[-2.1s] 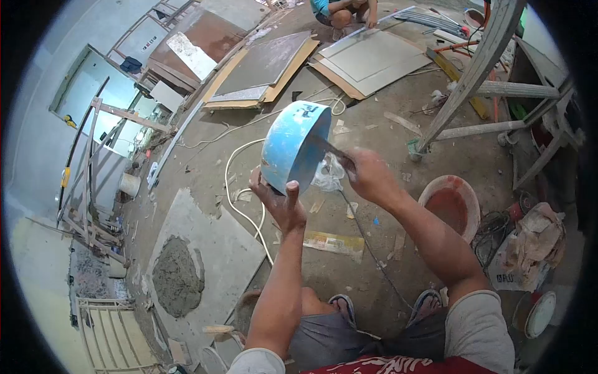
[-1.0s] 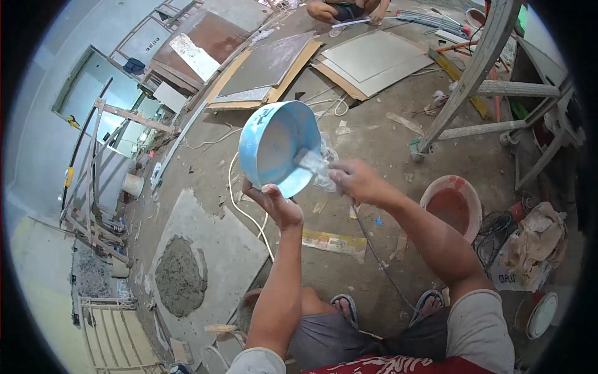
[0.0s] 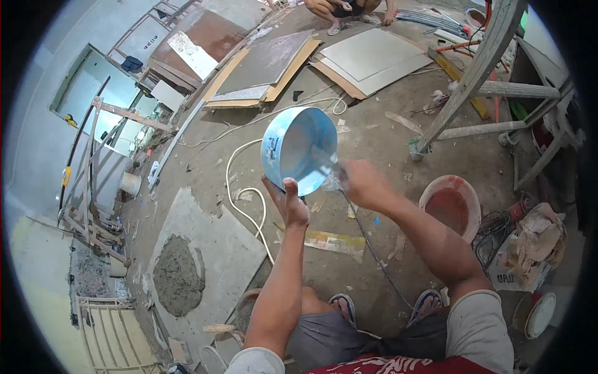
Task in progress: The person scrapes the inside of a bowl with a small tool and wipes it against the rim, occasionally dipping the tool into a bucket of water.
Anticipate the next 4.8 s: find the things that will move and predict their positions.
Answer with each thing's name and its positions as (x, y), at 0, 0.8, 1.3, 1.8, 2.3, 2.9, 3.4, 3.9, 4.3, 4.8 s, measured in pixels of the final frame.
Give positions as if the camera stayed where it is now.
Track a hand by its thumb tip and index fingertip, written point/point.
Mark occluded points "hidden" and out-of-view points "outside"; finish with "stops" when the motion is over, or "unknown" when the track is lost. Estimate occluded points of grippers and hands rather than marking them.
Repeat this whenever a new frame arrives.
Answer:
small metal putty knife: (329, 163) (329, 163) (324, 171) (329, 161) (319, 171) (315, 174) (336, 152) (329, 167) (331, 162) (343, 141)
left hand: (282, 178)/(274, 162) (279, 176)/(274, 162) (281, 176)/(274, 161) (276, 175)/(267, 166) (270, 175)/(263, 161) (270, 175)/(264, 161) (273, 173)/(275, 162) (281, 172)/(280, 162) stops
right hand: (341, 172)/(341, 171) (346, 171)/(345, 169) (340, 176)/(339, 176) (339, 169)/(341, 169) (332, 176)/(333, 175) (329, 178)/(326, 170) (353, 161)/(350, 154) (346, 174)/(344, 172) (350, 167)/(348, 167) (358, 148)/(359, 148)

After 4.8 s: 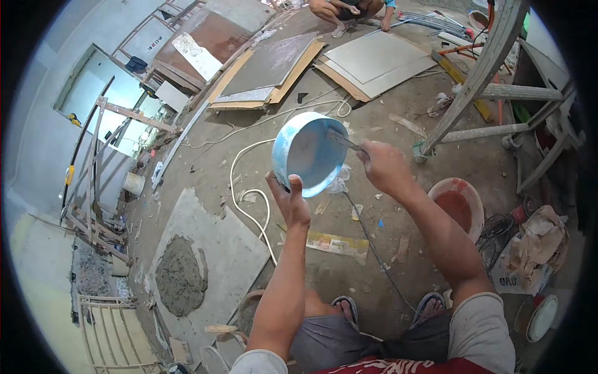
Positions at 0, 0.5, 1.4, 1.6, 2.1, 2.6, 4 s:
small metal putty knife: (348, 143) (339, 167) (340, 162) (331, 173) (336, 178) (334, 168) (350, 153)
left hand: (290, 174)/(285, 165) (299, 174)/(285, 164) (297, 176)/(288, 168) (291, 174)/(283, 169) (293, 175)/(286, 169) (287, 172)/(281, 166) (302, 169)/(292, 167)
right hand: (363, 150)/(364, 150) (350, 171)/(351, 170) (353, 172)/(352, 169) (346, 178)/(346, 176) (342, 181)/(339, 176) (350, 174)/(347, 173) (361, 159)/(359, 157)

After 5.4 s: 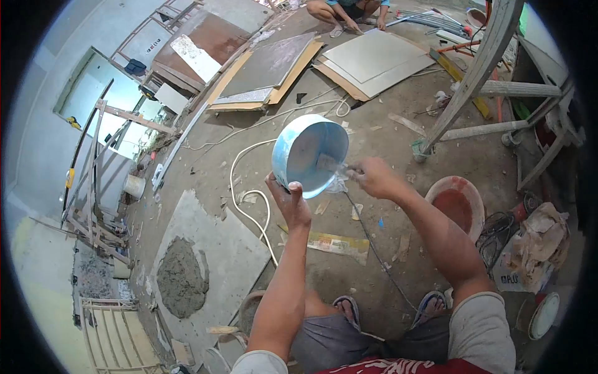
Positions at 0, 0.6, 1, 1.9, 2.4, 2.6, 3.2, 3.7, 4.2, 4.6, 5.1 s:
light blue plastic bowl: (310, 156) (304, 153) (301, 154) (298, 157) (296, 154) (299, 160) (303, 158) (306, 157) (302, 156) stops
small metal putty knife: (336, 167) (334, 162) (324, 177) (315, 182) (325, 165) (333, 158) (329, 170) (334, 161) (332, 166) (332, 164) (319, 178)
left hand: (292, 180)/(283, 167) (294, 187)/(274, 165) (290, 183)/(272, 164) (279, 185)/(272, 167) (278, 186)/(269, 168) (275, 180)/(271, 167) (277, 180)/(280, 170) (281, 180)/(281, 171) (275, 177)/(278, 169) (275, 179)/(279, 170) (278, 178)/(263, 172)
right hand: (350, 171)/(351, 170) (342, 169)/(343, 168) (339, 177)/(336, 177) (330, 190)/(329, 189) (336, 168)/(333, 164) (347, 165)/(344, 154) (343, 176)/(342, 174) (349, 169)/(348, 168) (342, 171)/(344, 172) (341, 170)/(343, 169) (330, 182)/(331, 180)

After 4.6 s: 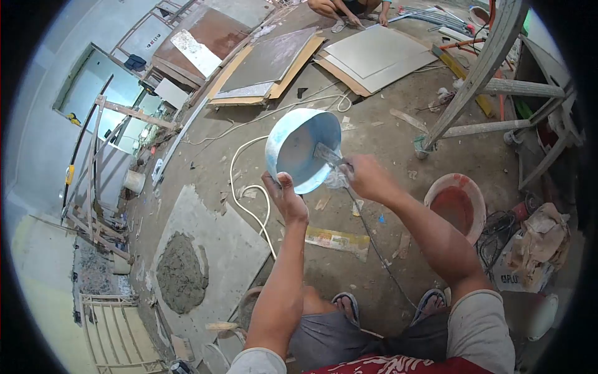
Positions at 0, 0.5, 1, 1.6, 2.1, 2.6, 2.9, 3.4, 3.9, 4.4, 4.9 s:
light blue plastic bowl: (303, 151) (299, 150) (304, 152) (297, 151) (298, 151) (287, 152) (262, 161) (280, 153) (278, 150) (299, 146) (313, 152)
small metal putty knife: (334, 159) (321, 173) (328, 168) (331, 158) (312, 181) (318, 162) (306, 193) (301, 193) (329, 150) (330, 158) (333, 170)
left hand: (276, 174)/(280, 164) (278, 173)/(263, 167) (284, 179)/(271, 163) (272, 183)/(268, 163) (275, 180)/(270, 162) (258, 177)/(264, 163) (234, 183)/(242, 177) (260, 177)/(251, 171) (253, 178)/(259, 167) (268, 171)/(280, 154) (290, 170)/(287, 162)
right hand: (342, 166)/(345, 165) (332, 178)/(332, 175) (335, 172)/(336, 171) (341, 164)/(342, 163) (329, 188)/(330, 192) (335, 173)/(325, 161) (336, 202)/(317, 190) (322, 203)/(314, 191) (342, 164)/(343, 156) (335, 169)/(336, 158) (341, 179)/(343, 173)

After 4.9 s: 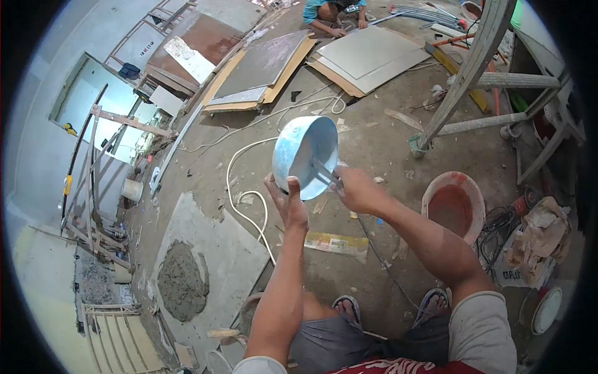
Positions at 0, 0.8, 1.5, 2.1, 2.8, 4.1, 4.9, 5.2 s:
light blue plastic bowl: (306, 157) (306, 155) (307, 157) (301, 155) (303, 156) (295, 156) (275, 155) (252, 165)
small metal putty knife: (327, 174) (334, 164) (335, 169) (330, 167) (325, 172) (328, 173) (311, 172) (315, 192)
left hand: (282, 176)/(280, 168) (288, 180)/(279, 167) (288, 180)/(281, 168) (281, 180)/(275, 169) (287, 181)/(275, 166) (276, 179)/(262, 174) (250, 180)/(256, 177) (229, 187)/(239, 197)
right hand: (335, 183)/(338, 177) (347, 175)/(347, 173) (340, 174)/(343, 175) (336, 172)/(339, 170) (333, 176)/(335, 176) (334, 178)/(336, 179) (329, 186)/(318, 172) (336, 196)/(315, 186)

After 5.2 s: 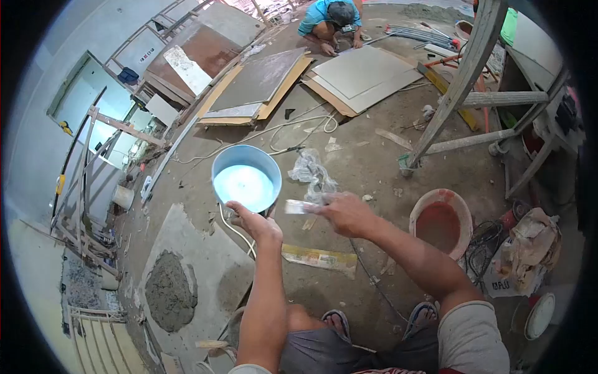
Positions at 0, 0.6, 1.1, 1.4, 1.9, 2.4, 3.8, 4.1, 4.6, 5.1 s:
light blue plastic bowl: (247, 180) (266, 170) (265, 170) (267, 169) (277, 168) (286, 171) (278, 172) (277, 171) (293, 174) (283, 172)
small metal putty knife: (306, 208) (310, 183) (318, 165) (311, 180) (319, 177) (312, 193) (303, 194) (301, 195) (313, 198) (302, 206)
left hand: (224, 200)/(232, 210) (258, 199)/(242, 193) (251, 196)/(244, 193) (253, 196)/(247, 191) (265, 194)/(248, 187) (272, 194)/(254, 188) (253, 205)/(251, 187) (250, 205)/(251, 186) (275, 195)/(267, 186) (257, 193)/(259, 184)
right hand: (326, 212)/(306, 202) (326, 200)/(319, 187) (330, 178)/(332, 168) (326, 189)/(325, 182) (326, 186)/(327, 177) (323, 197)/(318, 186) (310, 197)/(315, 196) (312, 203)/(309, 201) (321, 199)/(326, 196) (313, 211)/(319, 216)

